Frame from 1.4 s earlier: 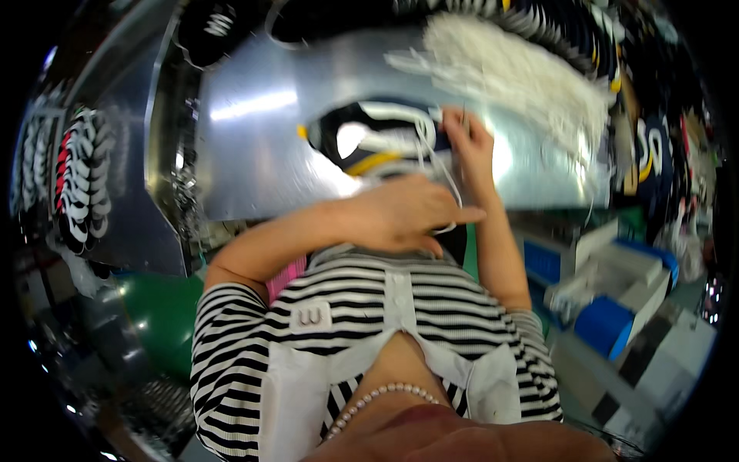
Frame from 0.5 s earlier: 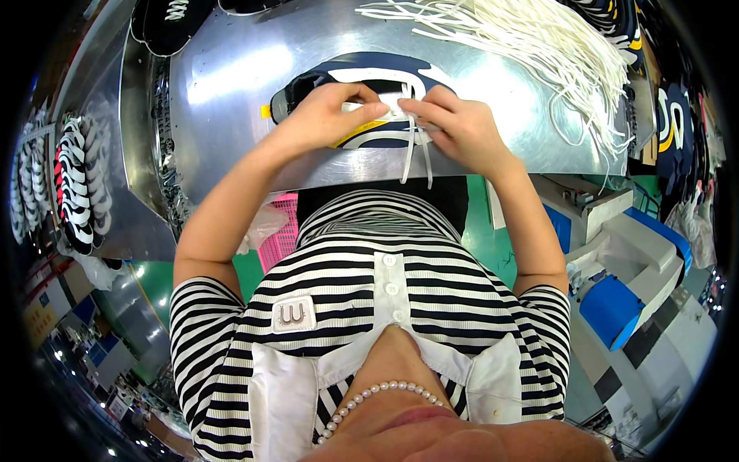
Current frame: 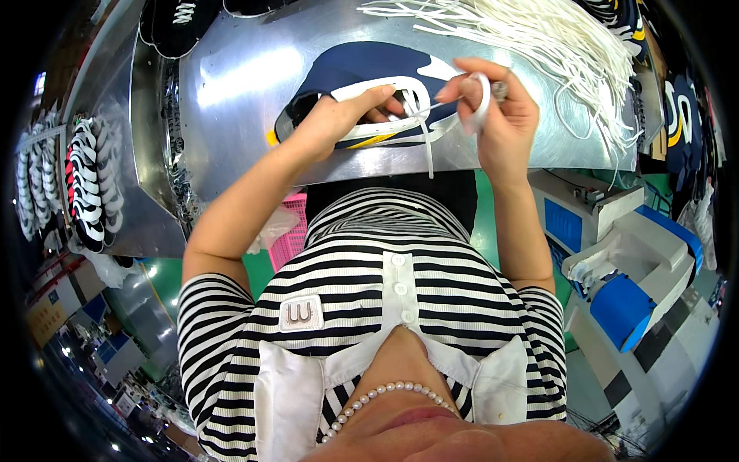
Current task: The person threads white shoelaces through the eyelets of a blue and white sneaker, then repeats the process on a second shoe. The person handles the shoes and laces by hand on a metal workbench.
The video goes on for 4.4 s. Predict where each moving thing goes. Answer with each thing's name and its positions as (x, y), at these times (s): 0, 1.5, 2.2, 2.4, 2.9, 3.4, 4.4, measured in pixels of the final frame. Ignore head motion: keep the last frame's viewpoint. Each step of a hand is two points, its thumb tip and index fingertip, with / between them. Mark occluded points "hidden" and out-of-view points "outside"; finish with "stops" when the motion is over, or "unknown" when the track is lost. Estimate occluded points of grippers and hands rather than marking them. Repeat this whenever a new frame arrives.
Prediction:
navy and white sneaker upper: (372, 95) (358, 100) (362, 99) (364, 98) (356, 102) (370, 103) (369, 98)
white shoelace: (430, 115) (406, 135) (406, 123) (402, 124) (312, 73) (405, 118) (402, 109)
small lacing awl: (494, 89) (412, 106) hidden hidden hidden hidden hidden
left hand: (389, 89)/(397, 111) (388, 106)/(387, 107) (388, 110)/(381, 96) (387, 102)/(378, 88) (119, 127)/(125, 115) (377, 121)/(374, 106) (375, 125)/(370, 111)
right hand: (461, 82)/(450, 68) (413, 108)/(415, 98) (406, 70)/(399, 57) (400, 65)/(398, 57) (405, 55)/(410, 47) (411, 126)/(409, 105) (398, 131)/(411, 116)

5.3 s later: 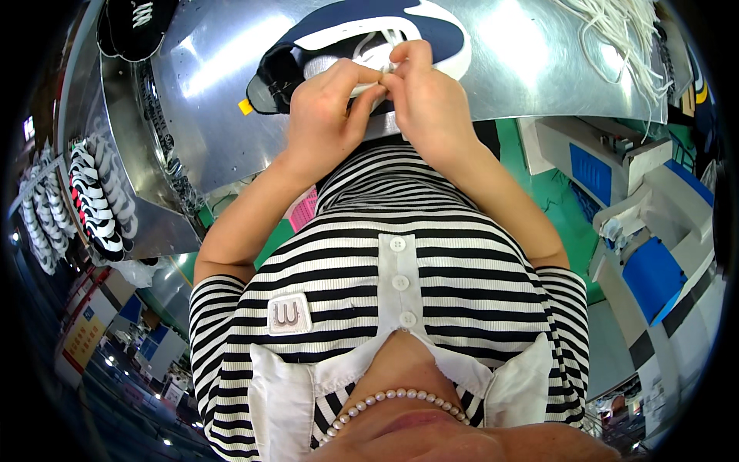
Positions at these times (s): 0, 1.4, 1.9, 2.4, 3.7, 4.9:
navy and white sneaker upper: (360, 55) (340, 84) (337, 86) (348, 67) (349, 49) (352, 49)
white shoelace: (383, 52) (381, 83) (384, 90) (371, 86) (399, 71) (396, 33)
small lacing awl: hidden (402, 43) hidden hidden (424, 148) (423, 76)
left hand: (378, 87)/(372, 80) (369, 105)/(327, 40) (357, 75)/(331, 41) (358, 81)/(352, 38) (371, 62)/(365, 42) (390, 69)/(362, 56)
right hand: (386, 80)/(402, 62) (370, 57)/(366, 43) (392, 68)/(393, 56) (368, 63)/(375, 36) (402, 164)/(397, 157) (419, 78)/(425, 58)

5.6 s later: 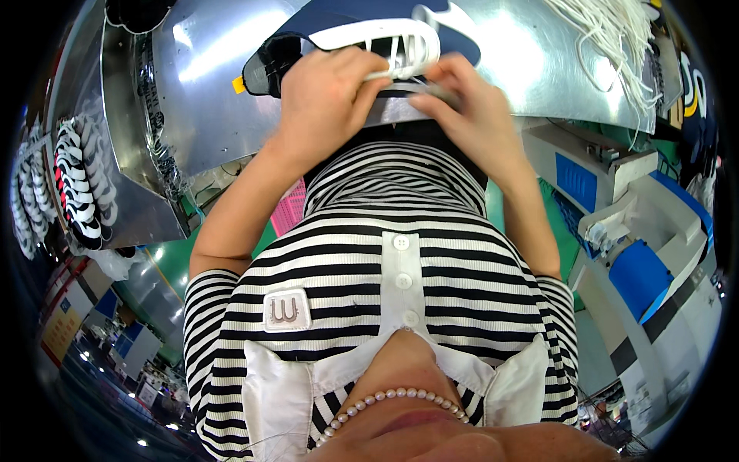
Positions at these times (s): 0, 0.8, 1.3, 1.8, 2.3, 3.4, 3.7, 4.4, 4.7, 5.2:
navy and white sneaker upper: (365, 49) (356, 50) (347, 58) (342, 61) (346, 63) (354, 49) (357, 54) (364, 40) stops
white shoelace: (404, 53) (396, 50) (386, 59) (385, 55) (381, 69) (387, 52) (379, 57) (391, 43) (397, 43) (394, 37)
small lacing awl: (439, 95) outside (439, 32) (409, 24) hidden (431, 31) (395, 51) (444, 99) (429, 83) (426, 69)
left hand: (384, 81)/(379, 69) (373, 81)/(373, 69) (370, 67)/(347, 24) (372, 47)/(342, 18) (363, 54)/(352, 22) (357, 52)/(353, 16) (360, 45)/(362, 16) (348, 82)/(347, 47) (360, 70)/(354, 49) (378, 66)/(358, 48)
right hand: (417, 96)/(433, 77) (399, 0)/outside (404, 41)/(403, 30) (389, 29)/(392, 17) (392, 52)/(401, 33) (403, 35)/(399, 14) (389, 51)/(376, 40) (413, 97)/(411, 87) (394, 79)/(396, 80) (401, 66)/(412, 53)

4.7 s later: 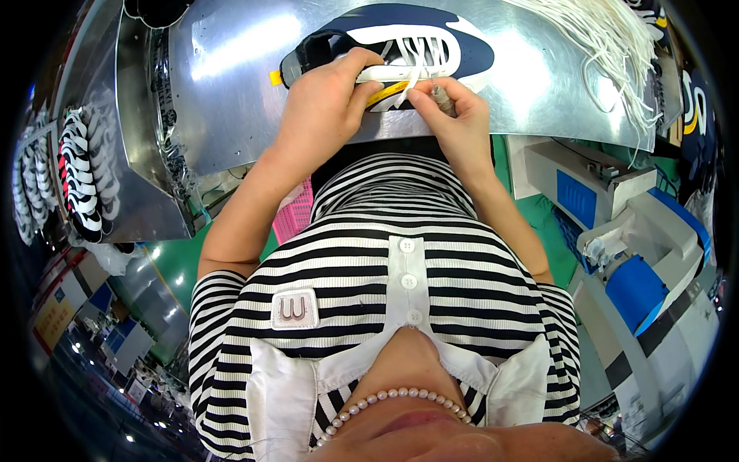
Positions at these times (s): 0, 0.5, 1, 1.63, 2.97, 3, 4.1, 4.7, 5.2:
navy and white sneaker upper: (387, 55) (388, 56) (393, 49) (383, 75) (410, 70) (411, 69) (433, 105) (396, 39) (326, 50)
white shoelace: (416, 60) (415, 55) (417, 50) (419, 76) (428, 98) (429, 100) (457, 121) (437, 56) (364, 62)
small lacing awl: (442, 100) (442, 87) (453, 68) (466, 47) hidden hidden hidden hidden (465, 84)
left hand: (379, 83)/(375, 63) (396, 81)/(377, 62) (400, 94)/(405, 76) (382, 117)/(379, 93) (380, 99)/(384, 89) (381, 98)/(387, 88) (406, 109)/(412, 96) (355, 58)/(333, 38) (295, 43)/(320, 24)
right hand: (410, 94)/(411, 95) (418, 83)/(429, 71) (408, 81)/(419, 82) (436, 47)/(441, 38) (481, 75)/(469, 62) (467, 86)/(456, 66) (503, 110)/(470, 87) (494, 70)/(457, 52) (454, 64)/(451, 60)

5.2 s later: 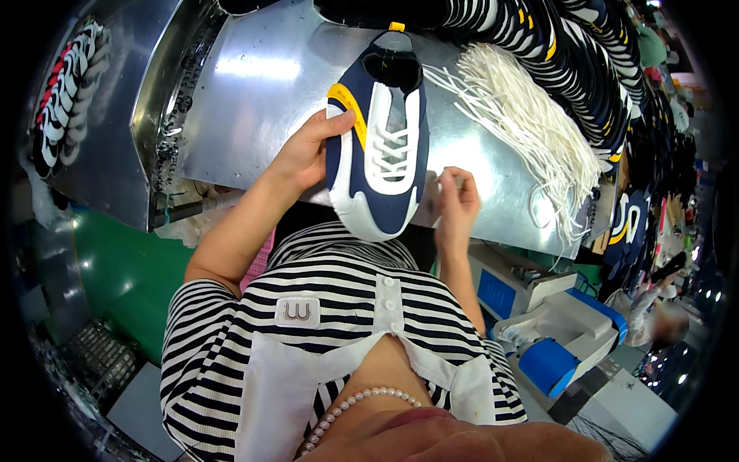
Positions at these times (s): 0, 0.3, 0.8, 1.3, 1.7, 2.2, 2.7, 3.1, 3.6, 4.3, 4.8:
navy and white sneaker upper: (379, 136) (396, 164) (383, 162) outside outside stops
white shoelace: (389, 152) (405, 181) (399, 186) outside outside stops
small lacing awl: (445, 191) (427, 160) (426, 158) (463, 142) (456, 77) (511, 154) (476, 148) (450, 145) (421, 143) (418, 163) (433, 155)
navy and white sneaker upper: hidden hidden outside outside outside (316, 18) (325, 109) (318, 130) (359, 110) (361, 129) (362, 140)
white shoelace: hidden hidden hidden hidden hidden hidden (447, 247) (373, 157) (394, 169) (382, 176) (395, 175)
left hand: (348, 113)/(367, 106) (357, 126)/(383, 123) (372, 144)/(383, 131) outside (330, 7)/outside (283, 6)/outside (379, 139)/(381, 124) (350, 112)/(326, 123) (384, 107)/(395, 118) (388, 137)/(391, 135) (384, 153)/(387, 137)
right hand: (443, 173)/(441, 170) (406, 162)/(413, 130) (408, 156)/(417, 125) (450, 135)/(453, 128) (456, 79)/(454, 72) (499, 152)/(498, 151) (420, 267)/(421, 256) (379, 127)/(377, 125) (401, 133)/(397, 134) (402, 156)/(411, 145) (404, 152)/(413, 142)

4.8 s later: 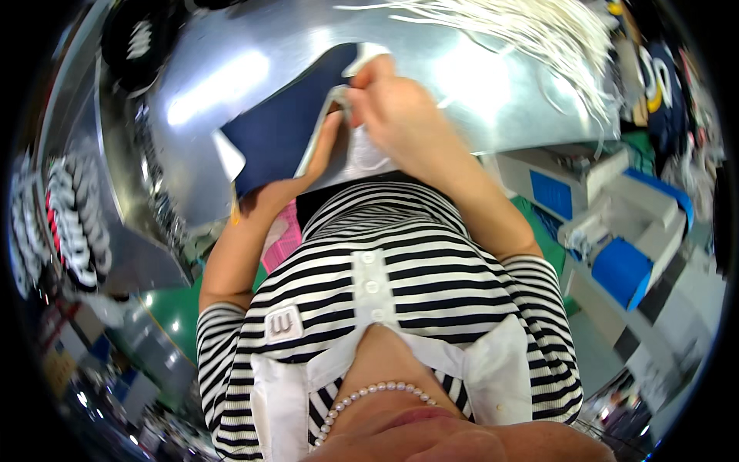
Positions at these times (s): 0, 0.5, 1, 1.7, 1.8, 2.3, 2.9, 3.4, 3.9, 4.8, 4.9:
small lacing awl: (385, 88) (399, 70) (412, 55) (433, 189) hidden hidden hidden outside (363, 72) (348, 119) (347, 119)
navy and white sneaker upper: (294, 121) (288, 103) (290, 106) (232, 61) (285, 54) (239, 73) (239, 73) (238, 76) (279, 124) (295, 119) (296, 120)
white shoelace: (352, 133) (365, 120) (372, 136) (373, 143) (426, 149) outside outside outside (366, 121) (341, 72) (342, 73)
thin white shoelace strands: hidden hidden (397, 18) (425, 92) (407, 96) (407, 96) (443, 19) (426, 62) stops
left hand: (330, 117)/(324, 99) (293, 101)/(310, 97) (316, 136)/(307, 119) (231, 64)/(222, 48) (290, 76)/(286, 61) (296, 83)/(292, 53) (436, 21)/(435, 16) (265, 72)/(252, 54) (300, 134)/(296, 119) (327, 106)/(310, 114) (326, 106)/(311, 111)
right hand: (348, 105)/(355, 87) (367, 111)/(386, 82) (377, 57)/(388, 42) (413, 197)/(417, 194) (426, 145)/(423, 146) outside unknown

